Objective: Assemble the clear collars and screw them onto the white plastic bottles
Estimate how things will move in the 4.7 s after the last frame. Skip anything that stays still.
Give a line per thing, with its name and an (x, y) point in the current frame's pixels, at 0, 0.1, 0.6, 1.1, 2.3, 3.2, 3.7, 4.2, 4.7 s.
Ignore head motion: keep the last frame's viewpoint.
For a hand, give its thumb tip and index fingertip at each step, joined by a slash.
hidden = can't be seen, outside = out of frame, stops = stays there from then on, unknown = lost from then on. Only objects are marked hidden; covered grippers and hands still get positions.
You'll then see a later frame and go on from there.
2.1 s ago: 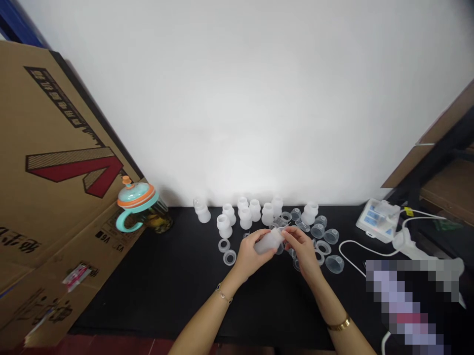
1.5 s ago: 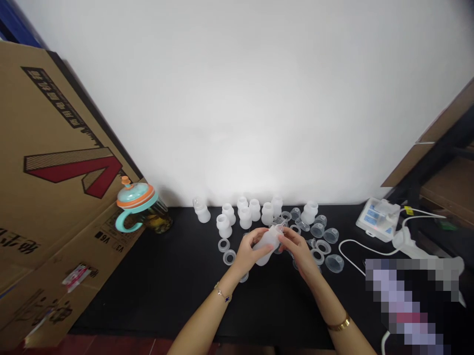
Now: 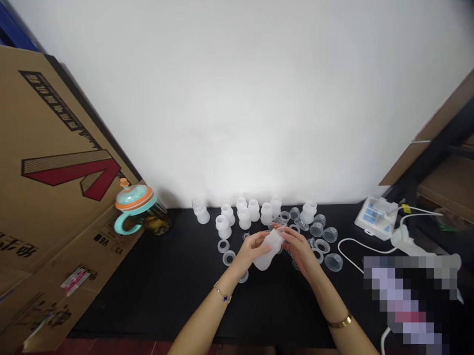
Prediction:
right hand: (283, 231)/(275, 228) (282, 231)/(275, 229) (282, 233)/(275, 229) (279, 238)/(276, 229) stops

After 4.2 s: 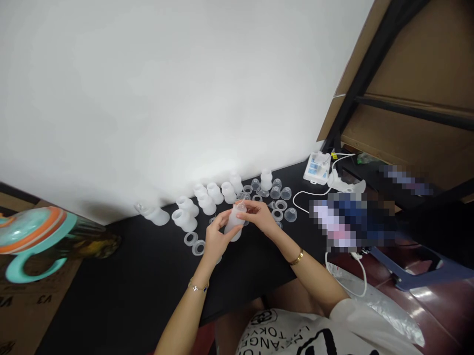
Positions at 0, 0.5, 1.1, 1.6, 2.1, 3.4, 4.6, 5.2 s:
white plastic bottle: (234, 226) (233, 225) (233, 226) (230, 226) (228, 218) (227, 220) (225, 225) (225, 218)
clear collar with nipple: (239, 210) (239, 210) (235, 207) (230, 206) (224, 208) (224, 210) (223, 207) (232, 208)
clear dome cap: hidden hidden hidden hidden (241, 219) (240, 213) (246, 197) (249, 195)
left hand: (240, 225)/(232, 211) (240, 224)/(232, 216) (238, 221)/(229, 214) (229, 217)/(224, 210) (231, 219)/(220, 206) (231, 218)/(222, 208) (228, 215)/(224, 206) (230, 221)/(224, 206)
right hand: (235, 215)/(232, 206) (235, 213)/(234, 206) (235, 212)/(238, 197) (234, 213)/(233, 202) (244, 201)/(242, 199) (240, 221)/(238, 208) (246, 202)/(249, 189) (254, 190)/(251, 193)

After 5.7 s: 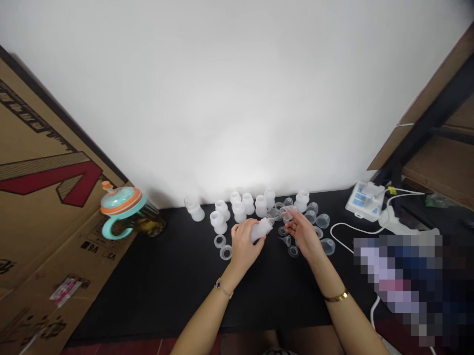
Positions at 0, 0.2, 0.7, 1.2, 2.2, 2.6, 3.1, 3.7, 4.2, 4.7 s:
clear dome cap: (287, 214) (285, 214) (278, 218) (276, 218) stops
right hand: (290, 211)/(289, 212) (285, 214)/(285, 210) (278, 221)/(278, 211) (276, 222)/(276, 212) (277, 221)/(276, 213) (276, 222)/(275, 213) stops

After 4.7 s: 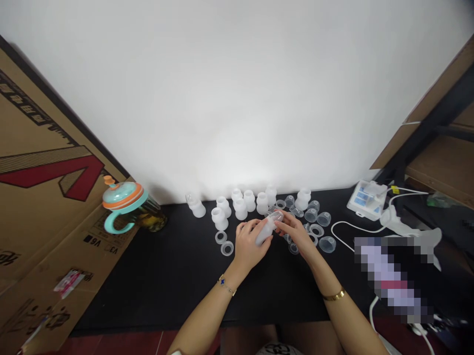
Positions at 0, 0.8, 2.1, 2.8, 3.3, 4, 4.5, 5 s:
white plastic bottle: (264, 233) (264, 233) (262, 232) (261, 234) (260, 234) (261, 233) (249, 223) (251, 225)
clear collar with nipple: (271, 223) (271, 223) (269, 223) (269, 223) (269, 222) (268, 222) (256, 211) (250, 207)
clear dome cap: (276, 217) (276, 217) (274, 217) (274, 217) (273, 217) (272, 218) (259, 205) (249, 199)
left hand: (268, 234)/(267, 220) (268, 234)/(268, 220) (267, 234)/(267, 219) (266, 234)/(266, 220) (265, 234)/(265, 220) (265, 235)/(265, 220) (255, 223)/(248, 209) (252, 222)/(249, 209)
right hand: (275, 221)/(274, 211) (276, 221)/(274, 211) (275, 221)/(272, 208) (273, 223)/(271, 208) (273, 224)/(270, 207) (272, 225)/(269, 208) (273, 221)/(271, 208) (260, 267)/(253, 253)

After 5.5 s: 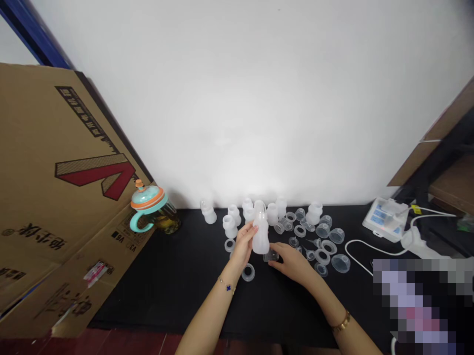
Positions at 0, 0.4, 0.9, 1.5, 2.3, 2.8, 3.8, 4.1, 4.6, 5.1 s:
white plastic bottle: (261, 239) (223, 224) (209, 220) (209, 222) stops
clear collar with nipple: (260, 220) (215, 208) (206, 210) (207, 212) stops
clear dome cap: (259, 210) (211, 199) (204, 205) (204, 205) (205, 210) stops
clear dome cap: (270, 255) (271, 253) (269, 254) (269, 254) (269, 253) (276, 241) (278, 242) (278, 243) hidden hidden
clear silicone nipple: hidden (253, 237) (253, 237) (253, 237) (253, 237) (253, 237) (254, 237) (257, 234) (271, 234) (272, 234)
left hand: (259, 226)/(262, 221) (215, 214)/(215, 210) (213, 217)/(202, 209) (214, 222)/(206, 214) (211, 212)/(186, 206) (231, 218)/(221, 208) (250, 236)/(256, 232) (254, 233)/(259, 232) (266, 238)/(271, 238) (267, 239)/(271, 238)
right hand: (272, 261)/(265, 249) (272, 261)/(265, 245) (272, 261)/(265, 246) (272, 261)/(266, 246) (273, 260)/(267, 244) (278, 245)/(276, 235) (281, 242)/(276, 228) (278, 239)/(275, 229) (275, 240)/(272, 239) (278, 240)/(275, 241)

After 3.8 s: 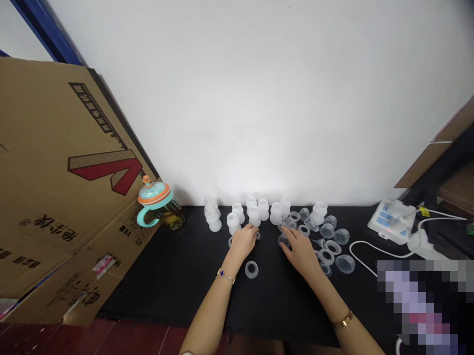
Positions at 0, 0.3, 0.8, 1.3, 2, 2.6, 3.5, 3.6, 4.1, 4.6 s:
clear silicone nipple: (258, 235) (261, 232) (276, 232) (277, 232) (279, 235) (275, 236) (271, 233) stops
clear collar ring: (304, 231) (304, 231) (304, 231) (304, 231) (304, 231) (304, 231) (303, 233) (303, 233) (296, 224) (293, 227)
left hand: (254, 234)/(260, 231) (258, 231)/(263, 230) (270, 237)/(276, 236) (271, 237)/(275, 236) (277, 242)/(277, 231) (275, 239)/(278, 232) (274, 238)/(273, 230) (274, 238)/(273, 230) (272, 236)/(271, 227) (275, 237)/(273, 233)
right hand: (285, 241)/(280, 227) (283, 238)/(279, 228) (280, 239)/(277, 237) (283, 238)/(279, 239) (284, 237)/(285, 234) (281, 238)/(280, 237) (305, 239)/(299, 229) (306, 239)/(298, 229) (299, 227)/(298, 221) (298, 228)/(297, 221)

